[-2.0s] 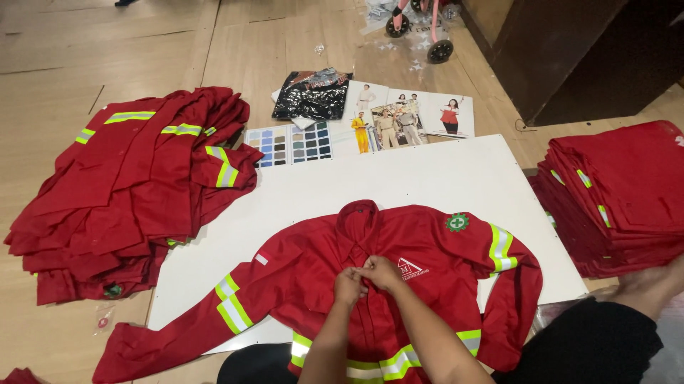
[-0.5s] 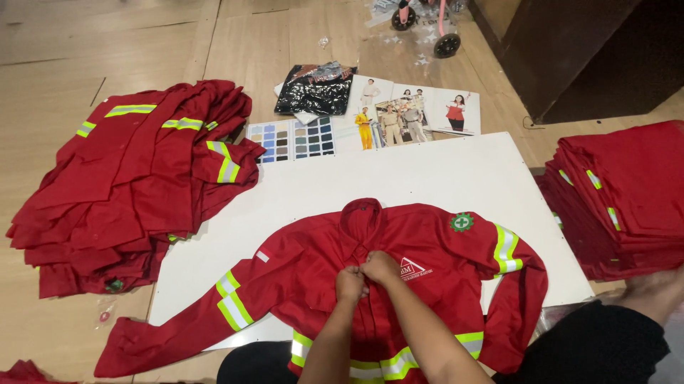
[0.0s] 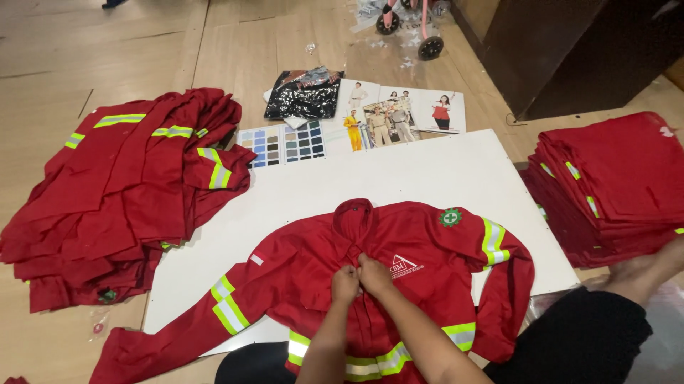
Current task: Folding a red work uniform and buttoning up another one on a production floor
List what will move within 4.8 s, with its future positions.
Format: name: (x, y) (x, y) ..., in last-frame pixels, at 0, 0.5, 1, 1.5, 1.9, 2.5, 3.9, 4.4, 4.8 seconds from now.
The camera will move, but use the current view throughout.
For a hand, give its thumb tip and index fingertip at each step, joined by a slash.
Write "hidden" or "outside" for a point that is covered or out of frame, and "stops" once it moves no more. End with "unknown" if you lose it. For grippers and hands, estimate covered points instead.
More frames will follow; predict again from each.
red work shirt with reflective stripes and white logo: (361, 294) (362, 289) (364, 287) (365, 239) (363, 241) (364, 256) (366, 278) (365, 275) (368, 273)
left hand: (356, 270)/(359, 273) (258, 285)/(259, 287) (284, 278)/(285, 283) (270, 227)/(239, 227) (381, 345)/(371, 304) (358, 315)/(363, 300) outside (391, 362)/(391, 338) (365, 274)/(365, 268)
right hand: (360, 269)/(359, 266) (453, 250)/(451, 248) (438, 255)/(440, 250) (453, 198)/(474, 186) (374, 317)/(378, 288) (390, 325)/(389, 309) outside (371, 294)/(375, 277) (377, 277)/(377, 274)

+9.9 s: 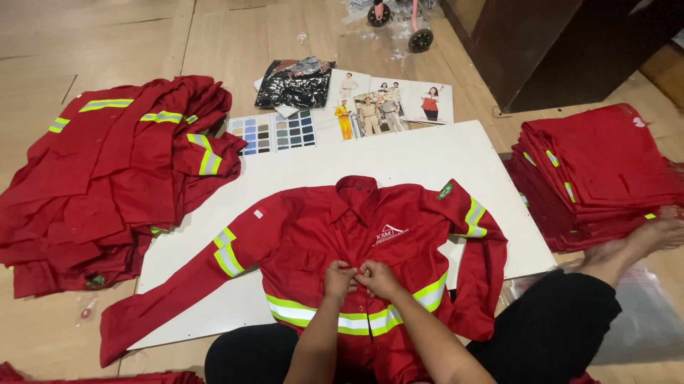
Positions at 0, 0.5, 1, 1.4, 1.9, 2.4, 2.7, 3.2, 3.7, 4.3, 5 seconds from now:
red work shirt with reflective stripes and white logo: (356, 267) (356, 264) (360, 257) (356, 238) (352, 216) (352, 220) (351, 226) stops
left hand: (356, 268)/(348, 264) (349, 264)/(343, 262) (288, 257)/(274, 263) (256, 228)/(254, 230) (347, 304)/(361, 281) (350, 305)/(362, 279) (368, 327)/(368, 314) (371, 314)/(369, 295) (367, 294)/(373, 283) (357, 307)/(358, 301) (364, 308)/(353, 288)
right hand: (357, 277)/(359, 274) (361, 263)/(362, 262) (425, 237)/(454, 226) (437, 201)/(441, 198) (368, 285)/(377, 253) (402, 282)/(398, 274) (374, 322)/(374, 319) (371, 335)/(374, 337) (411, 370)/(414, 368) (347, 276)/(362, 264) (364, 265)/(366, 258)

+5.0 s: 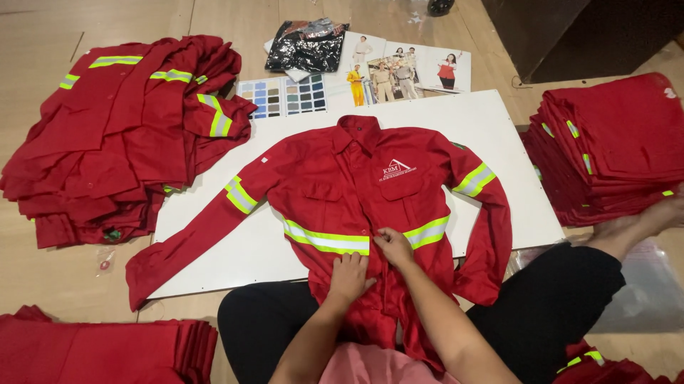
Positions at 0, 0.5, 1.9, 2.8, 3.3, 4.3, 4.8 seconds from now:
left hand: (374, 282)/(364, 262) (330, 251)/(332, 236) (366, 233)/(367, 234) (365, 230)/(366, 232) (367, 226)/(365, 231) (364, 229)/(363, 232) (361, 233)/(363, 232)
right hand: (375, 239)/(377, 233) (386, 231)/(385, 226) (370, 237)/(369, 231) stops

